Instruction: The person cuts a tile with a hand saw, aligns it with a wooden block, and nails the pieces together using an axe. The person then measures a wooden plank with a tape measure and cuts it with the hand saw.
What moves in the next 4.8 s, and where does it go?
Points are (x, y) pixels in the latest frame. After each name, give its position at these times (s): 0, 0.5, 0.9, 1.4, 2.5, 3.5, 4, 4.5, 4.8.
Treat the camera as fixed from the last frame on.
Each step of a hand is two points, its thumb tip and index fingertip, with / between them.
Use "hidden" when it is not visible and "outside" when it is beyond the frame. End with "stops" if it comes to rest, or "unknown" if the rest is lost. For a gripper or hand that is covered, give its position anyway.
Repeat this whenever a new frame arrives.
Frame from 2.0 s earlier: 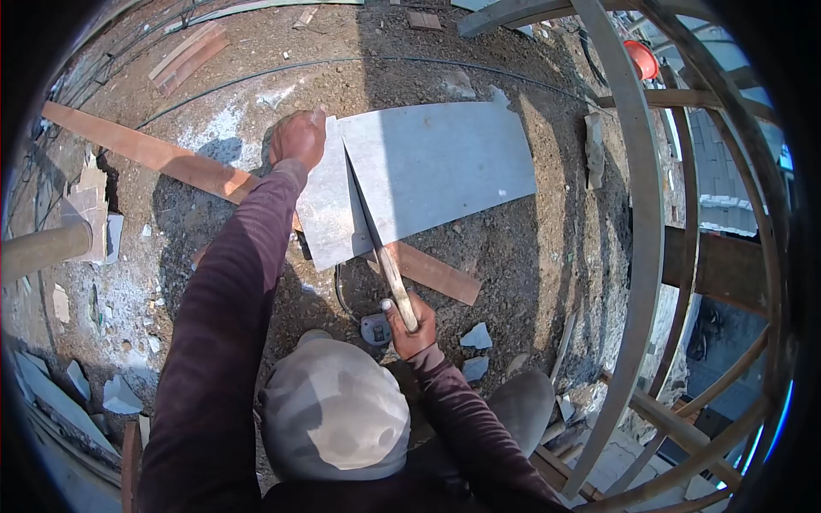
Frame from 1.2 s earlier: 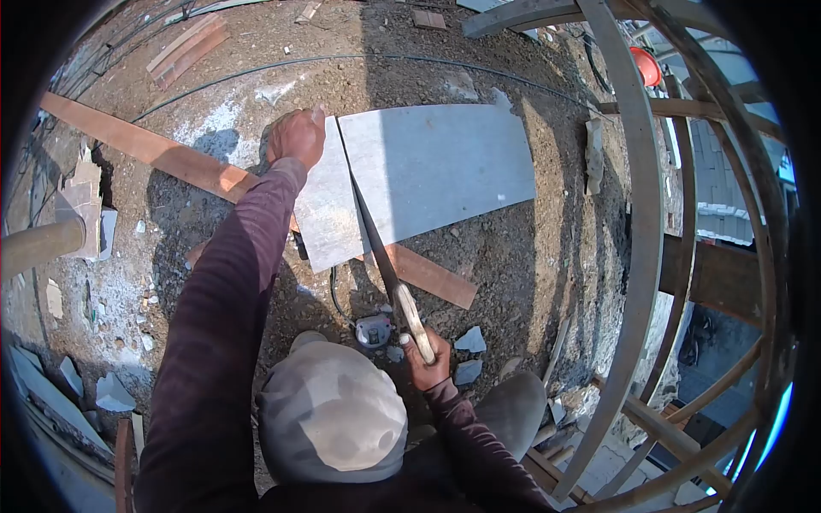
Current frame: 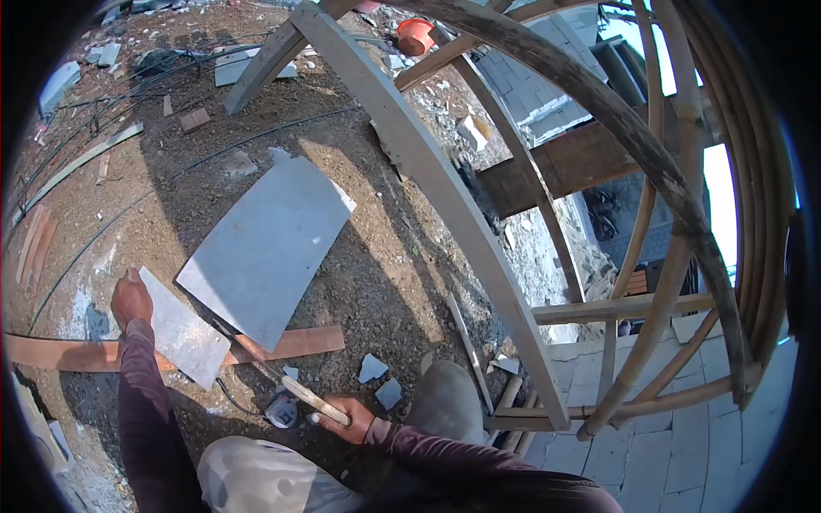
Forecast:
hand saw: (280, 378) (503, 361) (484, 353) (590, 395) stops
small cut tile piece: (183, 333) (167, 339) (281, 400) (430, 401) (395, 410) (408, 395) (460, 345) (470, 394) (468, 397)
short wooden block: hidden hidden hidden hidden (141, 403) (455, 366) (498, 377) (505, 373) (500, 378)
left hand: (131, 266)/(132, 275) (104, 290)/(98, 297) (209, 338)/(206, 355) (469, 327)/(427, 325) (153, 416)/(126, 394) (428, 368)/(405, 329) (475, 394)/(445, 331) (472, 367)/(447, 350) (442, 356)/(439, 352)
right hand: (315, 419)/(318, 416) (399, 380)/(389, 371) (394, 391)/(396, 382) (428, 400)/(410, 392) (425, 405)/(408, 401) (421, 373)/(409, 361) (462, 381)/(461, 340) (431, 410)/(499, 333) (439, 409)/(504, 334)

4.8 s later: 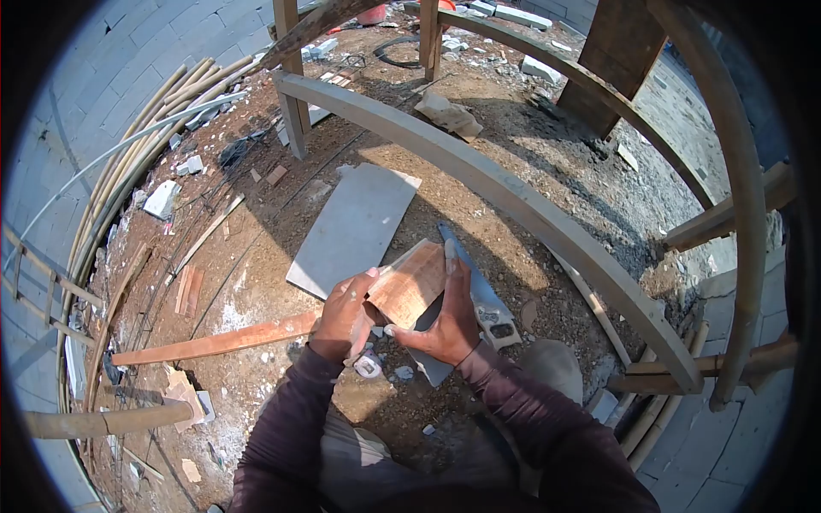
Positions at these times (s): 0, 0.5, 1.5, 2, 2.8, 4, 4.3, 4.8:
small cut tile piece: (430, 318) (433, 310) (439, 300) (435, 308) (432, 312) (384, 349) (402, 273) (402, 311)
short wooden block: (409, 285) (414, 280) (417, 274) (411, 279) (404, 282) (390, 311) (385, 295) (360, 299)
left hand: (370, 272)/(389, 272) (382, 283)/(397, 267) (414, 317)/(400, 261) (410, 321)/(397, 264) (396, 322)/(390, 269) (340, 277)/(361, 273) (357, 273)/(385, 269) (381, 314)/(391, 290)
right hand: (395, 328)/(451, 241) (398, 326)/(454, 244) (397, 323)/(457, 246) (397, 320)/(460, 241) (406, 334)/(459, 239) (394, 341)/(403, 291) (395, 320)/(406, 277) (411, 298)/(433, 247)

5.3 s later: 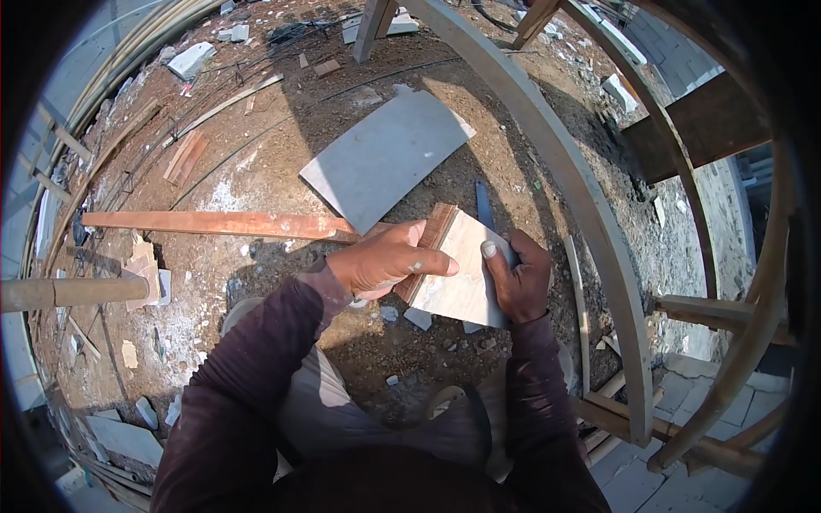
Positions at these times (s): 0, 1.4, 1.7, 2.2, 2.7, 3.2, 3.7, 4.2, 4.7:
small cut tile piece: (462, 272) (465, 270) (464, 268) (437, 258) (56, 398) hidden hidden hidden hidden
short wooden block: (432, 233) (434, 229) (434, 225) (269, 329) hidden hidden hidden hidden hidden
left hand: (455, 265)/(461, 245) (459, 266)/(464, 240) (455, 262)/(458, 238) (432, 239)/(425, 225) unknown
right hand: (484, 248)/(499, 249) (489, 242)/(502, 252) (487, 243)/(499, 246) (490, 284)/(517, 260) (608, 494)/(614, 477) outside/(553, 511) outside unknown

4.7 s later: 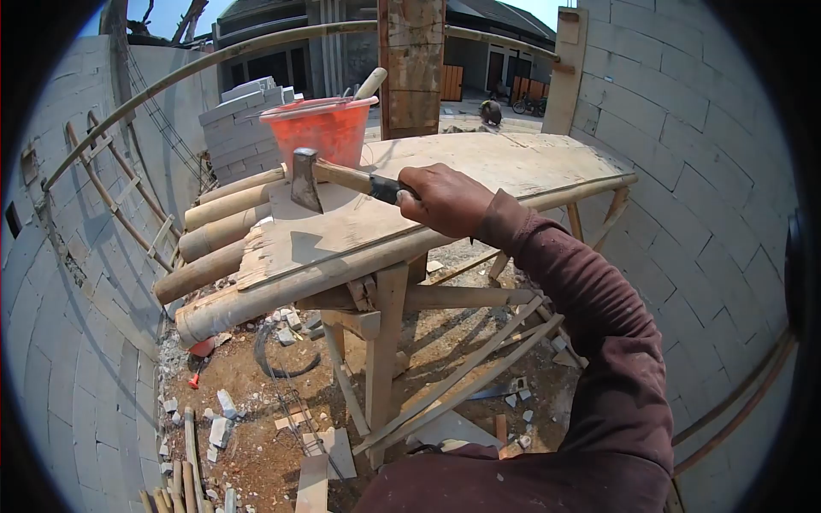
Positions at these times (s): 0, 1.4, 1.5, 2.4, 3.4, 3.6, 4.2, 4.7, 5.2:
small cut tile piece: (313, 485) (297, 487) (297, 484) (342, 459) (483, 457) (506, 439) (550, 421) (547, 429) (522, 404)
axe: (349, 178) (388, 71) (394, 69) (713, 293) (694, 415) (682, 382) (620, 333) (567, 348) (558, 355)
orange tool bucket: (321, 133) (314, 144) (319, 141) (619, 341) (662, 422) (654, 392) (609, 351) (565, 364) (552, 367)
left hand: (308, 470)/(316, 463) (294, 474)/(305, 471) (296, 473)/(307, 470) (317, 462)/(327, 463) (461, 467)/(463, 466) (487, 447)/(487, 448) (555, 441)/(550, 442) (560, 446)/(554, 448) (517, 419)/(513, 420)
right hand: (400, 196)/(414, 199) (293, 137)/(298, 116) (301, 132)/(307, 111) (643, 352)/(658, 341) (665, 439)/(673, 435) (661, 409)/(666, 406) (624, 361)/(627, 355) (575, 366)/(576, 363) (567, 381)/(564, 378)

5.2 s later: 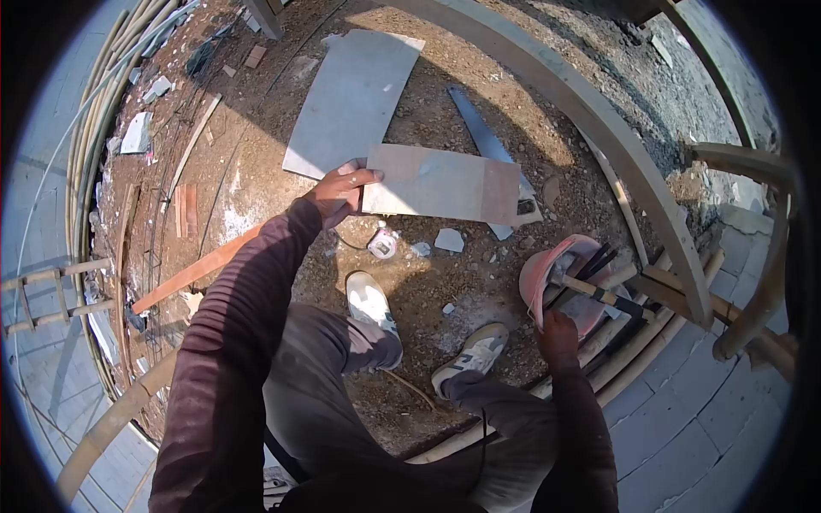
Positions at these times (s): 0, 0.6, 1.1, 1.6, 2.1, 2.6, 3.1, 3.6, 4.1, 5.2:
small cut tile piece: (440, 183) (437, 199) (420, 226) (454, 232) (457, 233) (450, 235) (415, 211) (392, 199) (388, 197) (385, 191)
large grey tile: (351, 103) (351, 103) (351, 103) (353, 108) (360, 110) (412, 69) stops
short wooden block: hidden hidden (416, 165) (444, 185) (449, 184) (441, 187) (406, 165) (384, 155) stops
long wooden plank: (224, 256) (224, 256) (224, 256) (224, 256) (224, 256) (299, 205) (297, 199) (285, 194) stops
left hand: (378, 172)/(382, 167) (407, 162)/(414, 158) (410, 188)/(420, 184) (312, 142)/(292, 150) (318, 143)/(304, 148) (348, 196)/(339, 164) (355, 199)/(351, 169) (365, 191)/(362, 156) (365, 188)/(362, 158) (361, 183)/(359, 155)
right hand: (537, 330)/(545, 322) (495, 216)/(514, 194) (422, 188)/(421, 181) (463, 196)/(461, 191) (467, 197)/(466, 192) (459, 198)/(457, 193) (421, 175)/(423, 171) (394, 164)/(401, 160) (396, 166)/(408, 155) (396, 162)/(410, 156)

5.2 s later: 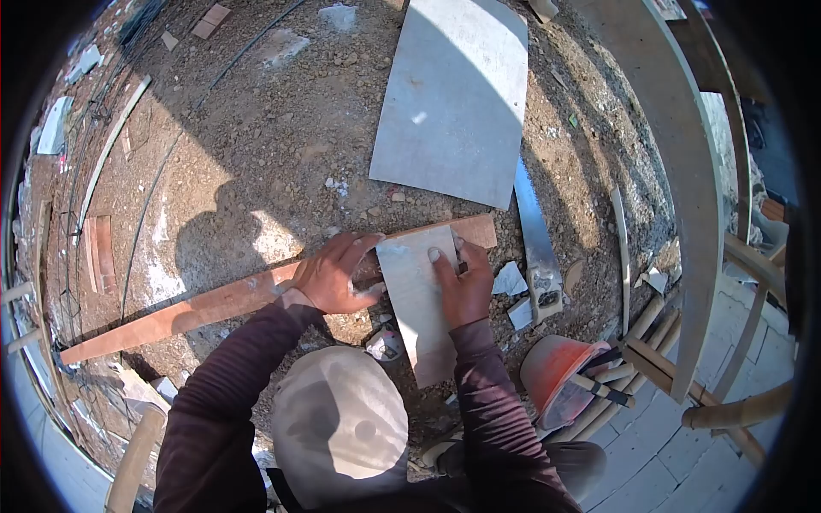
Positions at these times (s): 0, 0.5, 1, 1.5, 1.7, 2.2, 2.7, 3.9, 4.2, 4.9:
small cut tile piece: (418, 301) (421, 308) (423, 301) (451, 329) (547, 384) (667, 479) (664, 471) (663, 469) (663, 471) (653, 450)
short wooden block: (416, 231) (417, 248) (414, 244) (443, 281) (572, 342) (703, 461) (696, 450) (697, 447) (696, 449) (690, 418)
left hand: (379, 282)/(379, 237) (388, 276)/(381, 247) (387, 280)/(385, 256) (408, 323)/(399, 288) (526, 391)/(546, 318) (670, 497)/(705, 457) (665, 490)/(699, 449) (667, 495)/(694, 445) (671, 488)/(695, 447) (665, 456)/(683, 399)
right hand: (434, 253)/(449, 241) (437, 271)/(449, 253) (435, 267)/(457, 247) (461, 310)/(473, 270) (572, 373)/(608, 311) (688, 466)/(725, 408) (680, 462)/(712, 402) (684, 452)/(709, 401) (685, 457)/(709, 403) (684, 441)/(698, 386)

